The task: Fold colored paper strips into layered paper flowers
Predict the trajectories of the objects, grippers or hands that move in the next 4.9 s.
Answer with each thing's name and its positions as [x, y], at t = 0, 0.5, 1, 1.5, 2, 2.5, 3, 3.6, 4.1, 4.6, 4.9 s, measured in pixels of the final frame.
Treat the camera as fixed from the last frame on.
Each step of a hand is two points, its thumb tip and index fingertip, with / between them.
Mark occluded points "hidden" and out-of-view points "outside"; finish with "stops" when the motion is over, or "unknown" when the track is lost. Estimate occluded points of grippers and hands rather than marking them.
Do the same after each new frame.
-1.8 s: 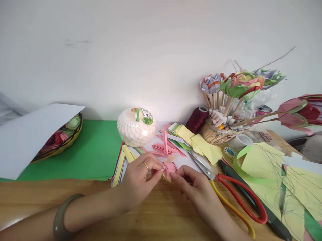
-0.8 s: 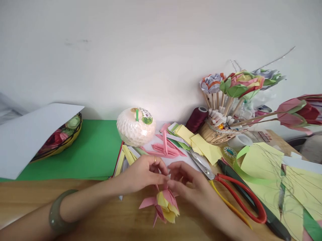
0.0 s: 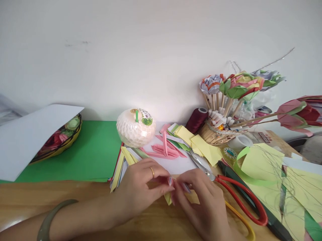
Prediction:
pink and yellow paper flower: [170, 189] [170, 183] [170, 194] [168, 193] [169, 196] [167, 203] [167, 198] [166, 194] [168, 194] [168, 191] [169, 189]
left hand: [172, 184]/[171, 182] [169, 179]/[175, 177] [171, 187]/[170, 185] [173, 186]/[172, 186] [174, 191]/[171, 189] [170, 190]/[168, 184] [170, 186]/[167, 177] [165, 179]/[165, 180] [167, 183]/[165, 183] [161, 184]/[159, 184] [166, 170]/[168, 165]
right hand: [178, 181]/[177, 188] [178, 183]/[172, 179] [178, 189]/[174, 192] [177, 187]/[173, 194] [175, 186]/[174, 191] [168, 187]/[173, 186] [170, 183]/[174, 187] [173, 182]/[172, 188] [173, 182]/[169, 186] [172, 183]/[167, 187] [177, 179]/[168, 177]

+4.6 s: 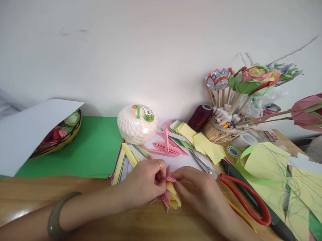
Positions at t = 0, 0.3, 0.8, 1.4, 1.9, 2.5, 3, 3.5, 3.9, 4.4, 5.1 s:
pink and yellow paper flower: [170, 189] [171, 187] [171, 168] [171, 168] [170, 168] [171, 186] [170, 178] [169, 170] [167, 188] [168, 194] [168, 193]
left hand: [162, 182]/[161, 182] [168, 168]/[171, 163] [165, 173]/[171, 182] [163, 165]/[161, 174] [162, 163]/[160, 169] [170, 162]/[170, 163] [158, 144]/[171, 154] [169, 164]/[165, 159] [165, 171]/[169, 172] [163, 174]/[172, 179] [164, 174]/[172, 179]
right hand: [174, 181]/[169, 185] [179, 178]/[170, 176] [176, 171]/[178, 178] [176, 169]/[179, 180] [176, 170]/[180, 182] [193, 160]/[189, 159] [180, 171]/[178, 174] [185, 178]/[177, 176] [187, 174]/[177, 170] [191, 187]/[179, 183] [180, 209]/[173, 208]

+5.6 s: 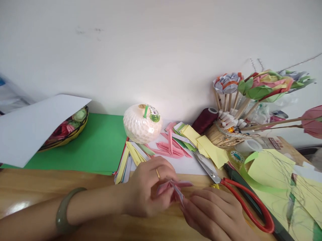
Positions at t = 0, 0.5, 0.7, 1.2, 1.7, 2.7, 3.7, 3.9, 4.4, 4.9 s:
pink and yellow paper flower: [174, 191] [181, 188] [181, 188] [182, 184] [180, 184] [177, 200] [175, 196] [173, 198] [174, 200] [172, 197]
left hand: [172, 186]/[182, 185] [178, 188]/[189, 187] [178, 187]/[189, 185] [180, 186]/[182, 188] [180, 186]/[182, 186] [179, 181]/[175, 187] [174, 181]/[172, 180] [172, 185]/[169, 183] [169, 185]/[167, 189] [168, 179]/[169, 186]
right hand: [186, 204]/[182, 203] [198, 212]/[180, 199] [198, 204]/[181, 192] [192, 189]/[185, 191] [192, 193]/[181, 188] [179, 184]/[181, 185] [180, 182]/[183, 188] [179, 182]/[181, 189] [179, 186]/[177, 193] [180, 184]/[176, 188]

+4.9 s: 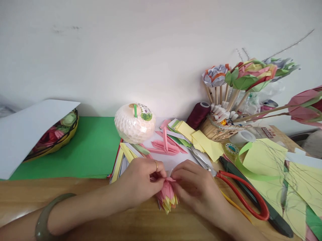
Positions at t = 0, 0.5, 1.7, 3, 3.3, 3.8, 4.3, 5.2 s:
pink and yellow paper flower: [167, 194] [168, 178] [167, 169] [170, 187] [167, 178] [168, 180] [169, 181] [167, 195]
left hand: [163, 177]/[164, 183] [164, 174]/[175, 172] [167, 161]/[159, 163] [174, 175]/[174, 174] [169, 172]/[170, 165] [164, 178]/[169, 177] [166, 177]/[169, 180] [173, 178]/[167, 176]
right hand: [175, 181]/[171, 185] [169, 175]/[172, 189] [173, 174]/[175, 189] [176, 180]/[173, 184] [176, 183]/[166, 181] [176, 182]/[170, 177] [179, 181]/[174, 179] [169, 183]/[174, 184]

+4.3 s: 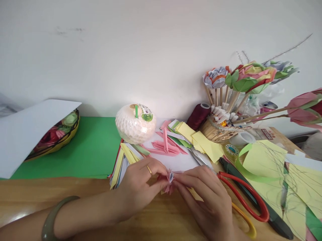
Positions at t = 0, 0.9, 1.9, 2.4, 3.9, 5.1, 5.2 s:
pink and yellow paper flower: [169, 182] [167, 195] [167, 198] [167, 197] [165, 200] [173, 197] [173, 184]
left hand: [167, 177]/[169, 181] [173, 179]/[167, 177] [172, 181]/[168, 179] [171, 183]/[164, 182] [174, 181]/[168, 181] [172, 182]/[171, 181] [168, 173]/[168, 175]
right hand: [179, 182]/[174, 179] [169, 184]/[174, 185] [170, 180]/[171, 185] [171, 182]/[171, 189] [170, 184]/[169, 191] [183, 187]/[174, 179] [187, 180]/[182, 178]

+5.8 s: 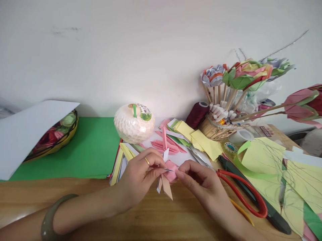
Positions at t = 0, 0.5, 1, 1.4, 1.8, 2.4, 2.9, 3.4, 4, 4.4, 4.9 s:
pink and yellow paper flower: [170, 173] [171, 174] [169, 176] [164, 191] [164, 191] [171, 181] [168, 187] [168, 194] [167, 192] [165, 192] [163, 192]
left hand: [162, 165]/[166, 171] [164, 166]/[163, 170] [165, 164]/[164, 168] [169, 175]/[167, 171] [170, 174]/[173, 172] [166, 172]/[179, 169] [163, 172]/[169, 178] [171, 176]/[168, 182] [170, 176]/[164, 174] [172, 173]/[164, 174] [169, 175]/[164, 174]
right hand: [174, 171]/[175, 182] [177, 171]/[179, 184] [176, 174]/[182, 186] [182, 171]/[180, 172] [172, 185]/[166, 179] [179, 171]/[178, 169] [176, 174]/[178, 182] [169, 172]/[174, 181] [168, 173]/[170, 177] [167, 176]/[170, 178] [168, 176]/[170, 182]

